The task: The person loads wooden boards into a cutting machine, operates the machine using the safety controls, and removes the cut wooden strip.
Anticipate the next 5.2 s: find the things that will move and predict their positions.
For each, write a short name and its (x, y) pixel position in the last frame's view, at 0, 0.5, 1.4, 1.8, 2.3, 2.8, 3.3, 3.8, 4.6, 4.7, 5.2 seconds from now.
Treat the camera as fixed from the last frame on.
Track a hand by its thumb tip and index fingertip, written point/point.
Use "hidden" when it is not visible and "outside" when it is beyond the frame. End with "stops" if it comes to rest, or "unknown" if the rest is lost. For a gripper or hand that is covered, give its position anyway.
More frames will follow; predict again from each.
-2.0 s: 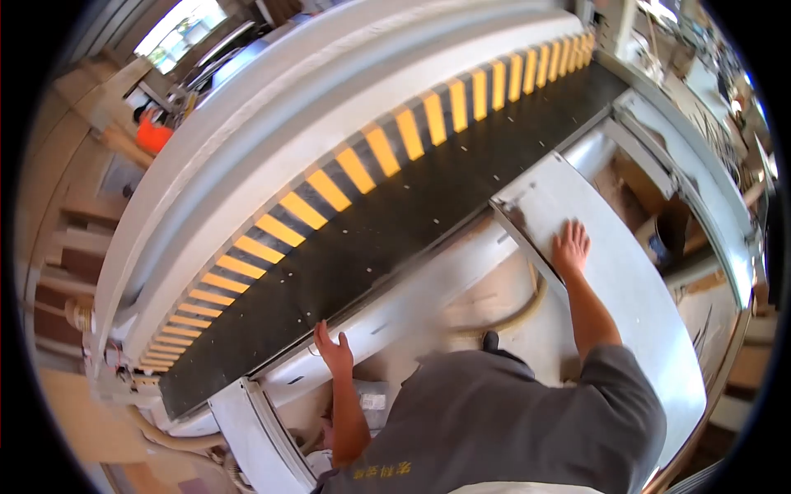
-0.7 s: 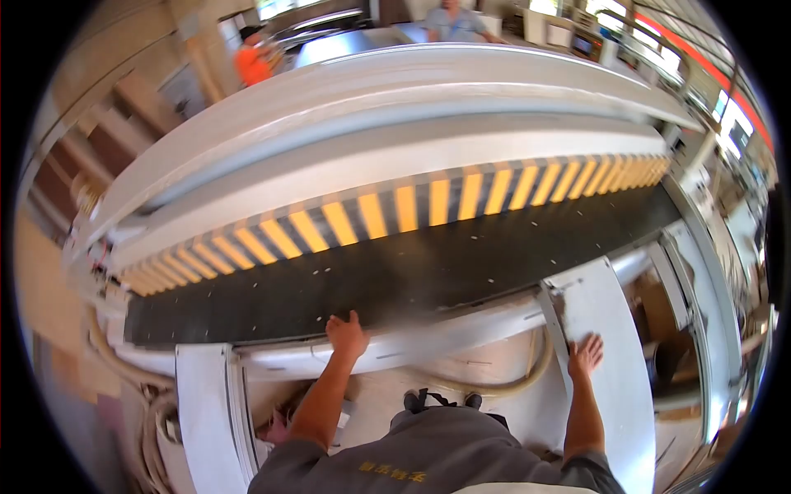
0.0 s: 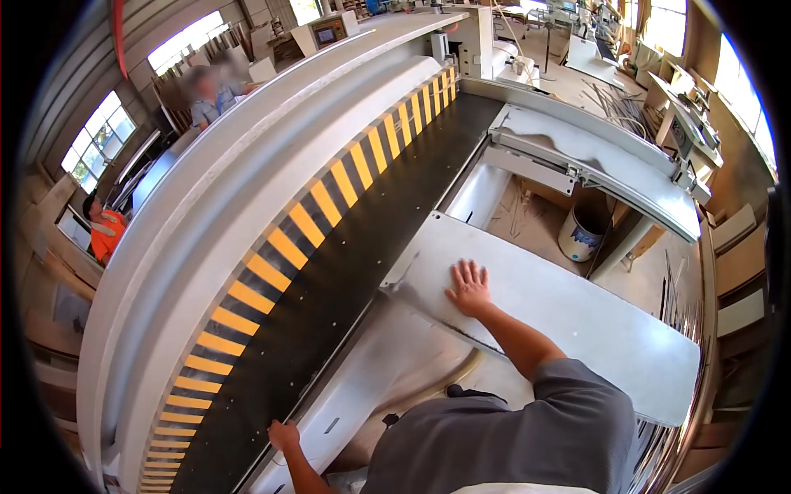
long thin wooden strip: hidden hidden hidden hidden hidden hidden hidden hidden (344, 296) (371, 312) hidden
left hand: (288, 423)/(278, 424) (285, 422)/(276, 423) (278, 421)/(276, 426) (278, 420)/(275, 425) (277, 420)/(274, 426) (281, 413)/(268, 409) (313, 339)/(301, 324) (329, 274)/(321, 259) (357, 310)/(338, 297) (369, 332)/(356, 319) (255, 445)/(235, 427)

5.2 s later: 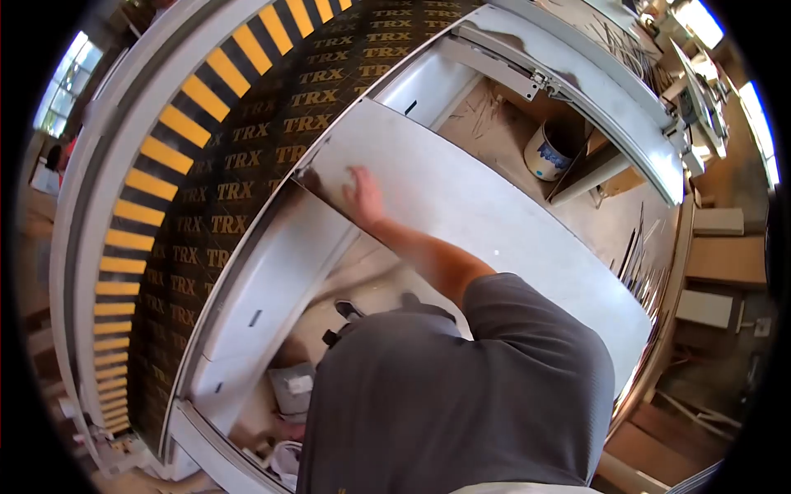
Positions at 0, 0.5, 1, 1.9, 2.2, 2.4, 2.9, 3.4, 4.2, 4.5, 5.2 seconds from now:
large black board with gold TRX print: (235, 179) (293, 173) (251, 191) (234, 173) (218, 177) (215, 177) (215, 179) (215, 184) (146, 272) (141, 287) (139, 279)
left hand: (87, 333)/(75, 314) (235, 367)/(228, 360) (230, 363)/(227, 358) (199, 360)/(209, 358) (183, 354)/(198, 354) (183, 351)/(197, 353) (198, 355)/(212, 355) (195, 356)/(211, 352) (188, 370)/(196, 377) stops
right hand: (341, 191)/(345, 175) (296, 273)/(296, 279) (260, 283)/(269, 284) (282, 246)/(287, 250) (275, 242)/(279, 246) (276, 240)/(279, 244) (267, 243)/(271, 251) (271, 248)/(275, 256) (287, 253)/(287, 251) (286, 252)/(291, 268) (294, 250)/(297, 251)

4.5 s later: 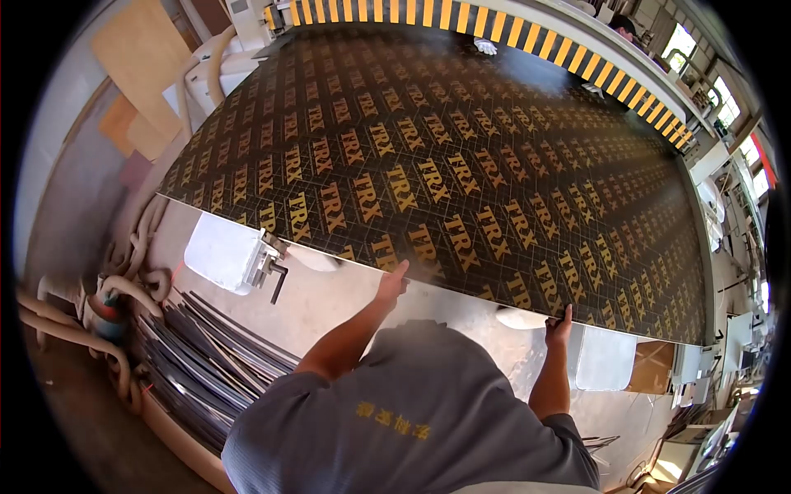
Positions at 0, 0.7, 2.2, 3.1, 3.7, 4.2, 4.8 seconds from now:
large black board with gold TRX print: (451, 161) (453, 152) (477, 166) (507, 149) stops

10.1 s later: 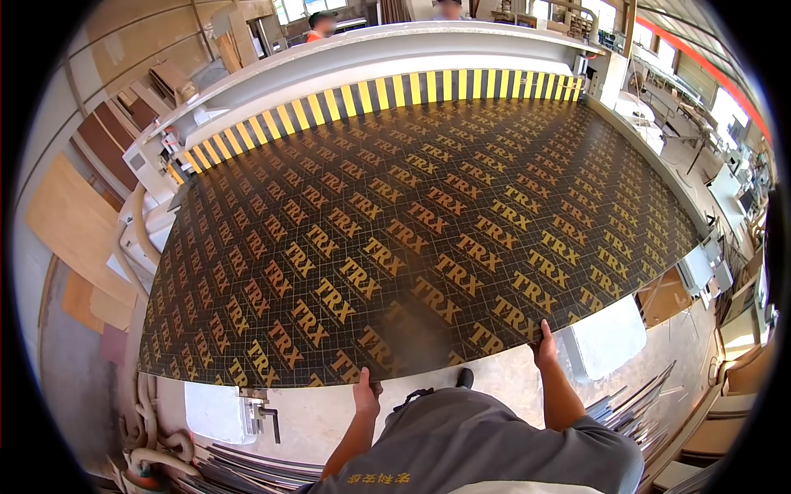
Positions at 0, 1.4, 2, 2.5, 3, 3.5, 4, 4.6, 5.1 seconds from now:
large black board with gold TRX print: (405, 220) (396, 226) (453, 203) (433, 200) (393, 203) (368, 219) (369, 233) (418, 214) (439, 198)
left hand: (364, 367)/(373, 376) (363, 371)/(368, 385) (354, 362)/(357, 362) (358, 347)/(356, 341) (356, 347)/(354, 338) (356, 353)/(353, 341) (346, 376)/(361, 375) (351, 363)/(350, 358) (359, 353)/(353, 343)
right hand: (544, 320)/(535, 319) (542, 321)/(536, 323) (550, 318)/(548, 320) (531, 303)/(533, 295) (531, 307)/(531, 295) (564, 319)/(582, 317) (556, 315)/(546, 313) (555, 315)/(553, 318) (555, 311)/(555, 316)

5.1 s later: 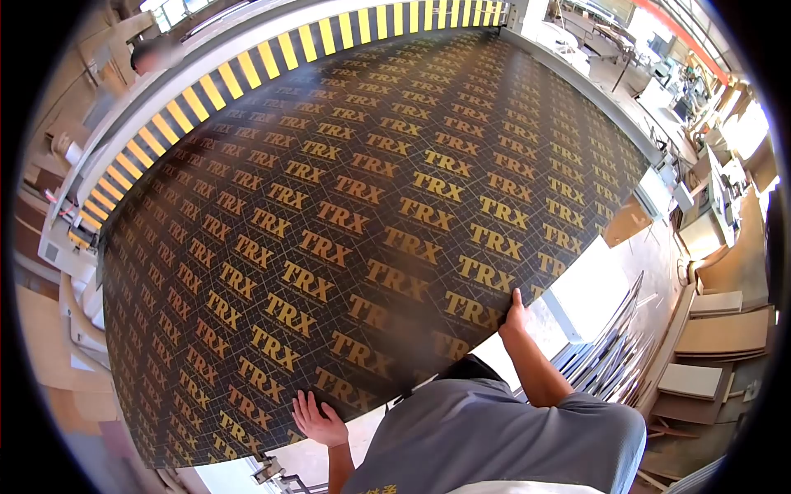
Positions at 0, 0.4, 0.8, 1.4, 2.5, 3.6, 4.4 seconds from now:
large black board with gold TRX print: (346, 198) (395, 222) (452, 231) (468, 274) hidden hidden hidden
left hand: (320, 404)/(310, 394) (343, 400)/(328, 392) (445, 369)/(431, 347) (436, 369)/(424, 348) unknown
right hand: (515, 288)/(515, 291) (511, 289)/(513, 294) (603, 340)/(615, 325) (616, 433)/(627, 420) unknown

